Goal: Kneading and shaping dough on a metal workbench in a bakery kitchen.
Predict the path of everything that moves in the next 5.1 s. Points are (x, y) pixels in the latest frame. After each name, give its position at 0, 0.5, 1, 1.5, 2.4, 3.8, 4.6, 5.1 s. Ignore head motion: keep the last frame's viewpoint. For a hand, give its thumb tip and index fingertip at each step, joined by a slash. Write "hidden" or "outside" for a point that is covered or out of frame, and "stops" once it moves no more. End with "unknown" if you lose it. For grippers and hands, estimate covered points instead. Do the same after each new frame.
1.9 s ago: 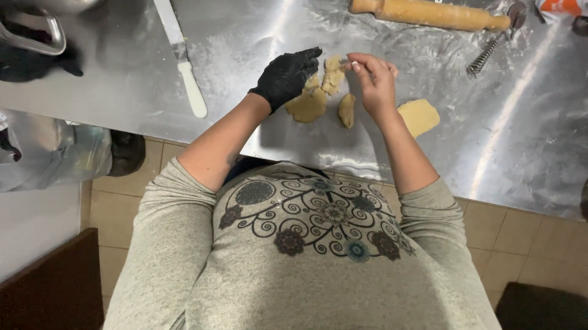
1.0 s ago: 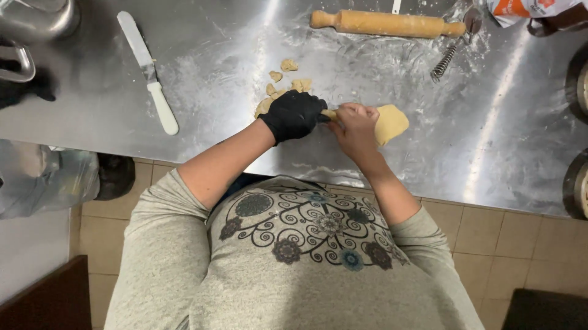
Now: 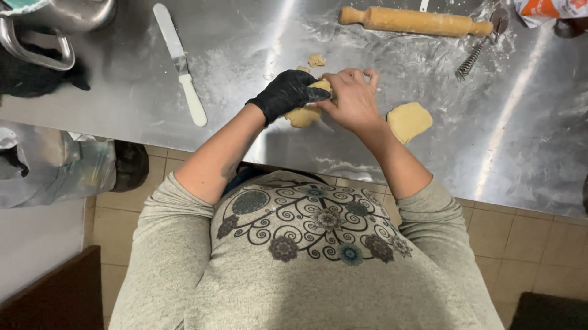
crumbly yellow dough: (321, 90) (330, 93) (330, 94) (325, 97) (326, 107) (325, 90) (326, 103) (332, 100)
left hand: (322, 99)/(318, 91) (317, 95)/(325, 91) (325, 98)/(334, 92) (323, 85)/(335, 80) (327, 109)/(330, 106) (323, 90)/(321, 81) (333, 108)/(337, 98) (328, 100)/(338, 84)
right hand: (311, 106)/(329, 80) (319, 101)/(340, 101) (316, 106)/(329, 108) (324, 108)/(329, 96) (313, 120)/(317, 112) (333, 88)/(334, 84) (336, 86)/(333, 106) (349, 83)/(328, 103)

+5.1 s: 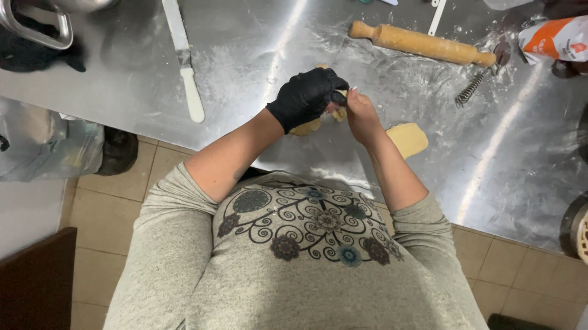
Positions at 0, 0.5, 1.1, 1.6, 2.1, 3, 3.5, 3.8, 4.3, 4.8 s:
crumbly yellow dough: (336, 104) (331, 102) (329, 98) (328, 100) (326, 108) (330, 110) (328, 113) (327, 111) (328, 102) (324, 105)
left hand: (332, 104)/(344, 89) (331, 89)/(334, 82) (338, 99)/(328, 71) (323, 102)/(325, 86) (325, 120)/(316, 110) (324, 111)/(325, 107) (319, 117)/(332, 106) (322, 112)/(329, 104) (329, 117)/(323, 104) (331, 98)/(320, 93)
right hand: (354, 88)/(331, 107) (337, 103)/(333, 104) (324, 107)/(334, 92) (326, 114)/(335, 97) (319, 128)/(331, 114) (318, 119)/(327, 118) (318, 120)/(327, 122) (318, 121)/(334, 116) (322, 116)/(331, 98) (323, 108)/(339, 102)

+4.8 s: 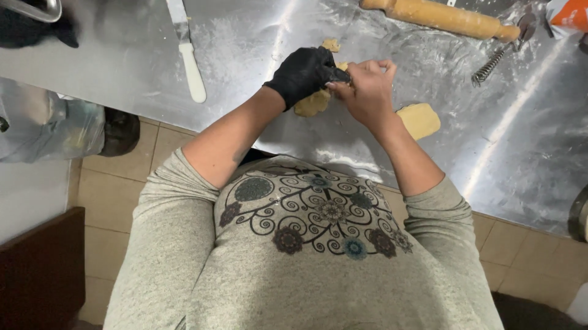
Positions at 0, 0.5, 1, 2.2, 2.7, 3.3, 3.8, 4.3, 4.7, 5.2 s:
crumbly yellow dough: (331, 85) (339, 84) (344, 85) (344, 80) (346, 88) (345, 82) (345, 81) (342, 81) (330, 86) (326, 86)
left hand: (339, 77)/(327, 73) (338, 87)/(336, 73) (338, 106)/(337, 90) (344, 88)/(337, 76) (347, 94)/(337, 86) (354, 98)/(338, 87) (340, 88)/(337, 76) (330, 86)/(327, 75) (332, 71)/(333, 62) (288, 102)/(309, 83)
right hand: (330, 89)/(347, 82) (335, 97)/(354, 93) (335, 109)/(345, 82) (338, 100)/(351, 70) (337, 104)/(349, 99) (342, 101)/(352, 100) (344, 98)/(356, 99) (355, 86)/(355, 96) (352, 85)/(357, 81) (355, 86)/(357, 78)

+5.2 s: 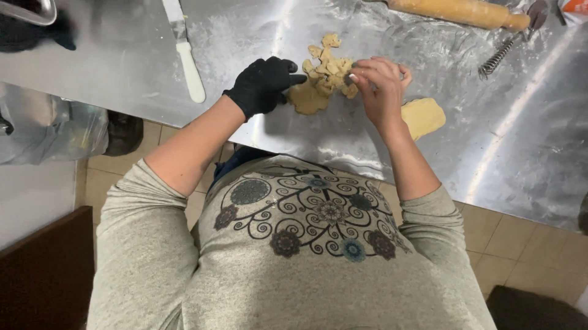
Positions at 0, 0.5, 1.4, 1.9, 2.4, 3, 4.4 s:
crumbly yellow dough: (323, 81) (324, 84) (328, 86) (331, 86) (334, 84) (337, 73) (329, 99)
left hand: (286, 99)/(307, 78) (305, 100)/(306, 88) (302, 99)/(303, 89) (310, 99)/(312, 86) (324, 95)/(309, 83) (322, 121)/(335, 49) (344, 88)/(349, 72)
right hand: (353, 80)/(355, 72) (340, 106)/(342, 95) (338, 119)/(342, 111) (310, 129)/(327, 112) (299, 127)/(329, 104) (352, 78)/(366, 56) (355, 58)/(359, 29)

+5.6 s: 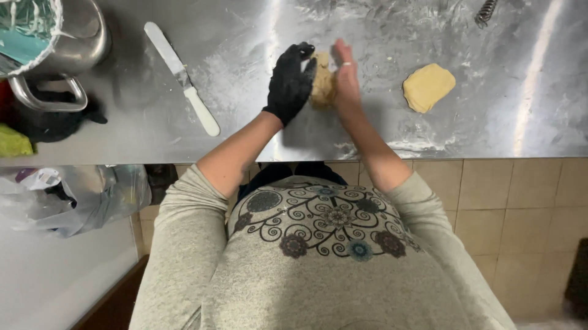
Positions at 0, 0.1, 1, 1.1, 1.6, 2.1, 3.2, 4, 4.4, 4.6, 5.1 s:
crumbly yellow dough: (321, 81) (331, 86) (319, 81) (318, 80) (319, 69) (342, 68) (312, 109) (338, 70) (328, 70) (331, 72) (323, 97)
left hand: (316, 65)/(313, 50) (342, 77)/(333, 53) (365, 98)/(350, 90) (367, 92)/(352, 86) (331, 51)/(320, 21) (341, 90)/(346, 79) (355, 79)/(341, 79) (353, 60)/(348, 47) (308, 48)/(310, 27) (340, 57)/(325, 22) (337, 72)/(324, 74)
right hand: (340, 68)/(338, 44) (379, 62)/(367, 39) (434, 76)/(404, 61) (432, 78)/(400, 64) (417, 83)/(390, 79) (398, 71)/(379, 71) (415, 74)/(390, 73) (401, 87)/(383, 90) (412, 92)/(393, 95) (412, 94)/(391, 96) (417, 93)/(396, 95)

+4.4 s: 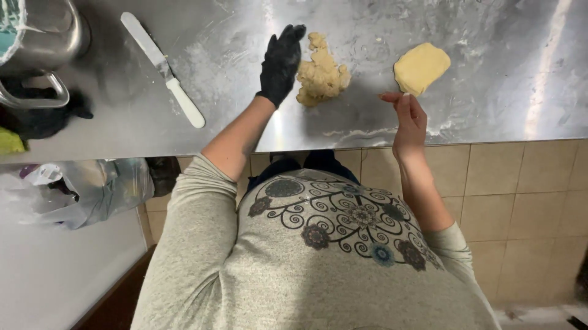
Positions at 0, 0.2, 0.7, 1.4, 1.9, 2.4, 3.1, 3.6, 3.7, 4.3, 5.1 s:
crumbly yellow dough: (322, 73) (322, 76) (315, 101) (314, 89) (317, 83) (315, 78) (323, 87) (306, 86) (307, 86) (315, 85) (312, 79)
left hand: (299, 51)/(301, 29) (331, 60)/(315, 23) (330, 75)/(316, 78) (340, 55)/(317, 62) (316, 89)/(325, 70) (310, 45)/(318, 26) (333, 101)/(329, 66) (349, 108)/(343, 95) (350, 107)/(344, 98) (346, 110)/(347, 100) (319, 114)/(320, 92)
right hand: (407, 96)/(388, 99) (406, 99)/(385, 101) (413, 98)/(391, 100) (400, 90)/(378, 96) (391, 108)/(371, 112) (394, 112)/(377, 114) (380, 109)/(364, 112) (379, 100)/(363, 104) (382, 97)/(364, 102) (397, 89)/(375, 93) (389, 106)/(371, 112)

